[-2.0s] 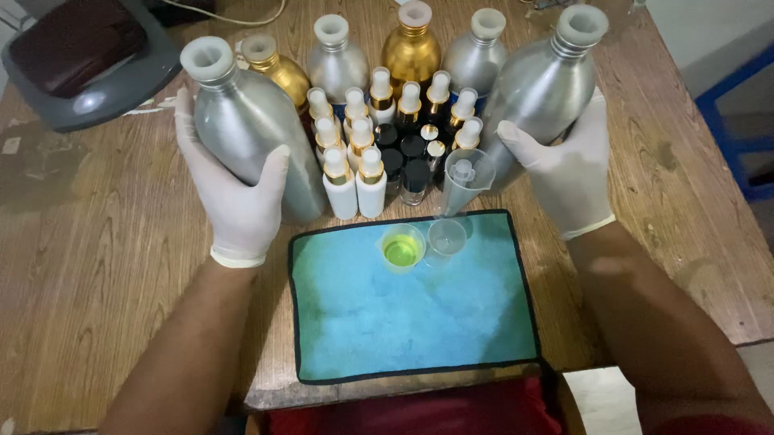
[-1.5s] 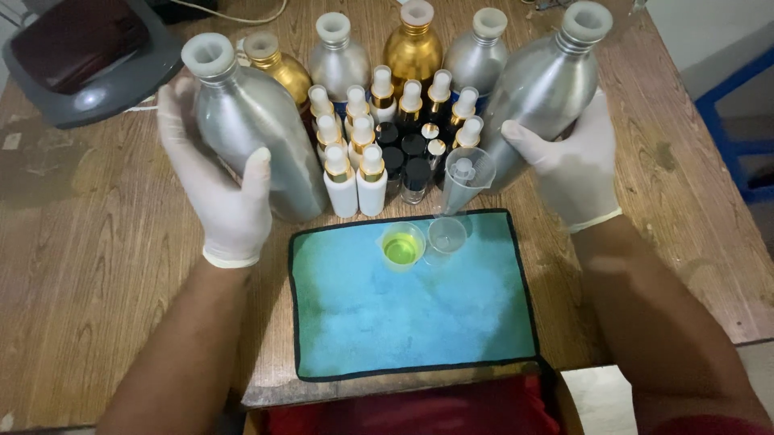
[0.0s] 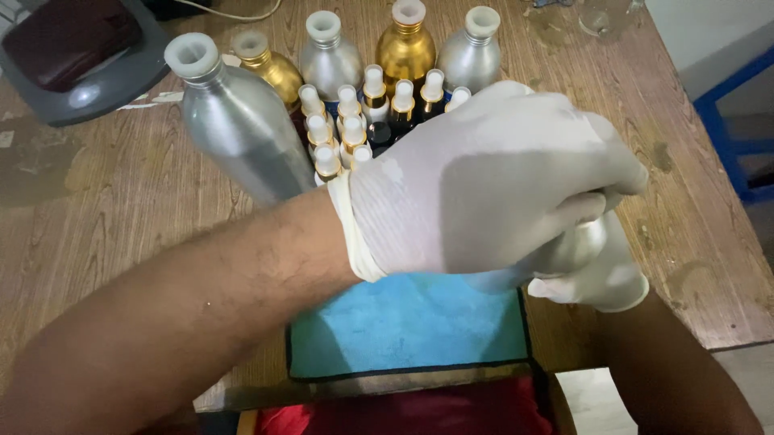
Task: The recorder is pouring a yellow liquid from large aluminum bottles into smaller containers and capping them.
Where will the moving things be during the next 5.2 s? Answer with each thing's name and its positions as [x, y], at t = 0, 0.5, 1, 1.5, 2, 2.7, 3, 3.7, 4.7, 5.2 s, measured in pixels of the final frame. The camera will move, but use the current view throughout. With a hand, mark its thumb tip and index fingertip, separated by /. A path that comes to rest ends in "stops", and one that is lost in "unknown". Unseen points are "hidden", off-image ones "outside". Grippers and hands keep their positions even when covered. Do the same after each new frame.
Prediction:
large aluminum bottle: [554, 248] [556, 259] [565, 256] [572, 256] [572, 254] [562, 261] [558, 258] [543, 237] [517, 238] [509, 240]
white plastic bottle stopper: hidden [598, 194] [600, 203] [607, 208] [607, 203] [602, 196] [618, 172] [372, 243] [351, 238] [352, 240]
left hand: [598, 205]/[628, 189] [632, 228]/[623, 156] [581, 217]/[650, 194] [596, 228]/[653, 181] [580, 214]/[667, 172] [608, 224]/[656, 148] [672, 195]/[652, 140] [365, 261]/[374, 229] [345, 252]/[350, 226] [346, 252]/[350, 227]
right hand: [527, 276]/[529, 190] [544, 279]/[536, 172] [511, 255]/[511, 197] [540, 292]/[523, 180] [539, 289]/[529, 184] [537, 294]/[528, 180] [532, 301]/[520, 205] [517, 301]/[542, 188] [496, 298]/[495, 208] [505, 297]/[495, 213]

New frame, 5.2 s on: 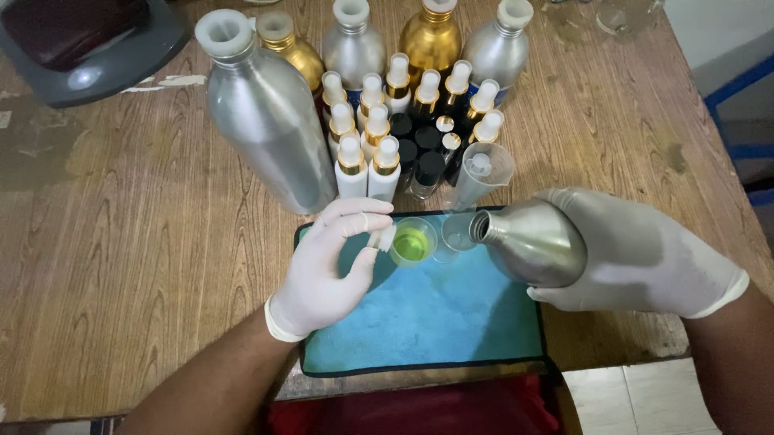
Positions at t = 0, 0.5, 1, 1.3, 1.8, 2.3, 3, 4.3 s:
large aluminum bottle: [536, 242] [532, 243] [532, 242] [533, 242] [533, 243] [533, 243] [536, 244] [570, 289]
white plastic bottle stopper: [382, 237] [382, 238] [381, 238] [382, 238] [381, 238] [381, 238] [381, 238] [667, 248]
left hand: [375, 249]/[382, 223] [375, 250]/[382, 224] [372, 250]/[381, 223] [371, 252]/[381, 223] [373, 249]/[379, 223] [372, 250]/[381, 223] [369, 250]/[381, 224] [703, 269]/[690, 223]
right hand: [532, 298]/[521, 214] [526, 300]/[518, 216] [531, 296]/[529, 219] [528, 298]/[524, 216] [530, 298]/[526, 215] [529, 301]/[525, 218] [529, 303]/[521, 220] [542, 286]/[547, 228]

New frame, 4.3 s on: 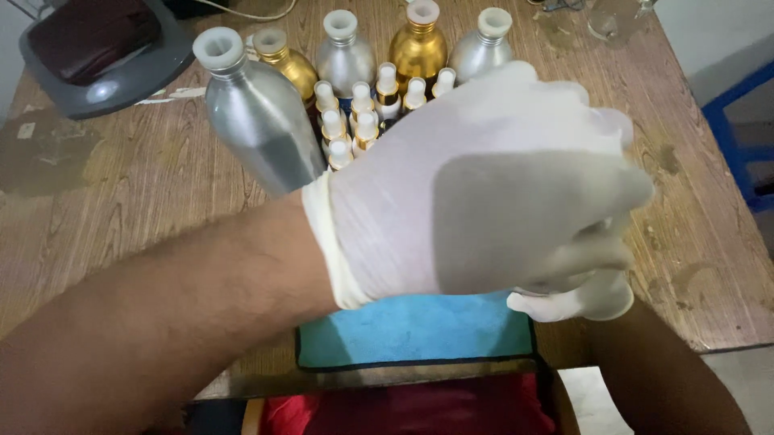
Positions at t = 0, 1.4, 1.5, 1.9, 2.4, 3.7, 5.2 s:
large aluminum bottle: [550, 283] [549, 264] [554, 263] [555, 257] [556, 253] [543, 271] [560, 104]
white plastic bottle stopper: [599, 227] [611, 189] [613, 201] [609, 192] [609, 192] [600, 199] [628, 17]
left hand: [628, 245]/[619, 204] [650, 231]/[664, 116] [614, 217]/[659, 129] [589, 215]/[630, 172] [580, 220]/[640, 167] [592, 219]/[636, 183] [370, 239]/[382, 223]
right hand: [523, 281]/[526, 224] [522, 293]/[520, 180] [522, 291]/[531, 181] [523, 288]/[531, 181] [521, 288]/[530, 177] [517, 284]/[525, 194] [523, 139]/[582, 66]

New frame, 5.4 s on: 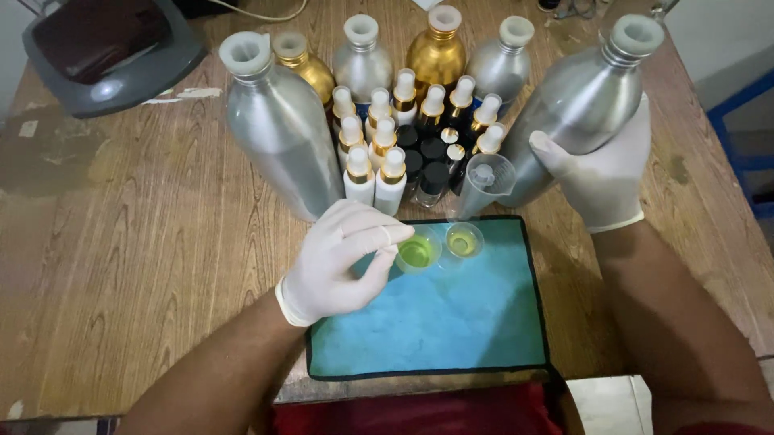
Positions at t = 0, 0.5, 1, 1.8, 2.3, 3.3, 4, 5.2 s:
large aluminum bottle: [574, 111] [556, 110] [564, 104] stops
white plastic bottle stopper: [636, 35] [613, 38] [622, 36] stops
small clear measuring cup: [463, 240] [463, 240] [463, 240] [462, 240] [457, 239] [441, 242] [439, 242] [459, 245]
left hand: [393, 248]/[406, 233] [398, 247]/[410, 222] [415, 269]/[419, 217] stops
right hand: [535, 139]/[588, 77] [519, 143]/[570, 86] [654, 238]/[624, 200] [462, 267]/[458, 228] [454, 261]/[450, 240] [451, 259]/[440, 222] [448, 241]/[454, 228] [448, 269]/[448, 237]

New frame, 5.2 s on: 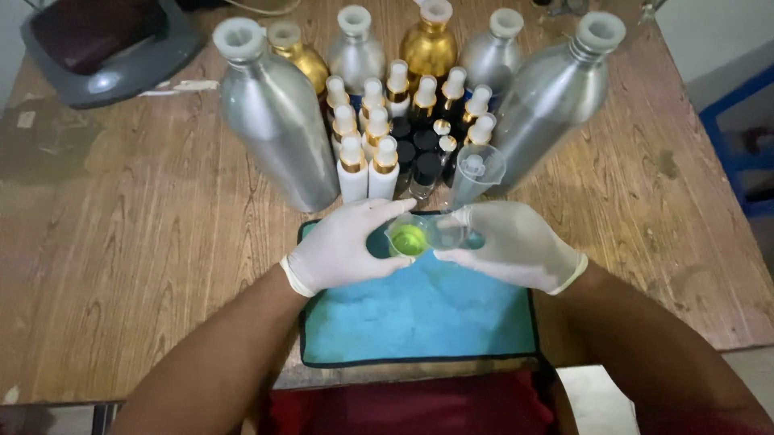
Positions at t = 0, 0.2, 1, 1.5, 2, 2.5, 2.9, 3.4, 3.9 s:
large aluminum bottle: [278, 121] [278, 121] [278, 121] [278, 121] [278, 121] [242, 119] [252, 171] [325, 208] [325, 212]
white plastic bottle stopper: [238, 37] [238, 37] [238, 37] [238, 37] [238, 37] [181, 26] [186, 111] [312, 169] [312, 170]
small clear measuring cup: [449, 232] [442, 230] [448, 217] [462, 209] stops
left hand: [406, 264]/[414, 202] [404, 266]/[414, 205] [402, 265]/[409, 213] [366, 235]/[357, 215] [302, 165]/[187, 92] [279, 150]/[187, 97] [274, 211]/[239, 114] [324, 272]/[309, 161] [277, 272]/[267, 115]
right hand: [440, 258]/[441, 227] [442, 257]/[443, 232] [449, 255]/[447, 227] [500, 286]/[498, 260] [483, 244]/[459, 182] [495, 188]/[484, 137] [441, 195]/[433, 113] [365, 257]/[341, 130] [349, 265]/[326, 150]

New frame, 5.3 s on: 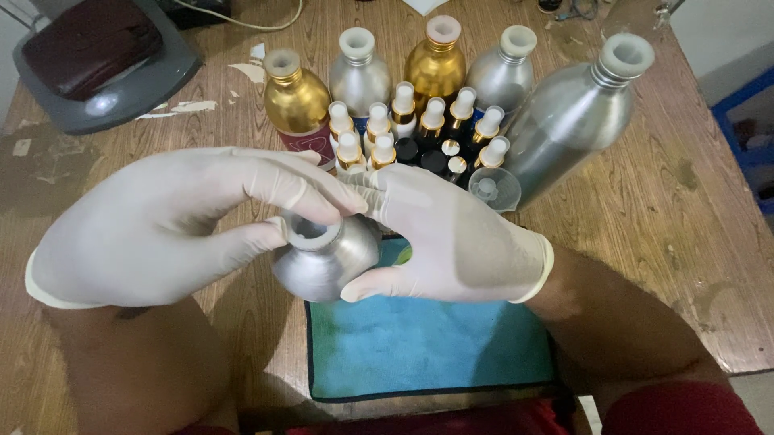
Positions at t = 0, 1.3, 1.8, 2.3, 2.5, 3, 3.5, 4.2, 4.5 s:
large aluminum bottle: [327, 256] [326, 252] [351, 244] [348, 253] [341, 245] [336, 245] [327, 245] stops
white plastic bottle stopper: [311, 226] [309, 220] [328, 213] [318, 228] [316, 219] [389, 267] [522, 313] [488, 264] [487, 267]
left hand: [279, 242]/[321, 225] [279, 261]/[338, 205] [329, 271]/[352, 172] [324, 280]/[337, 184] [339, 261]/[323, 184] [384, 297]/[398, 214] [358, 294]/[328, 124] [291, 312]/[272, 182] [331, 322]/[297, 183]

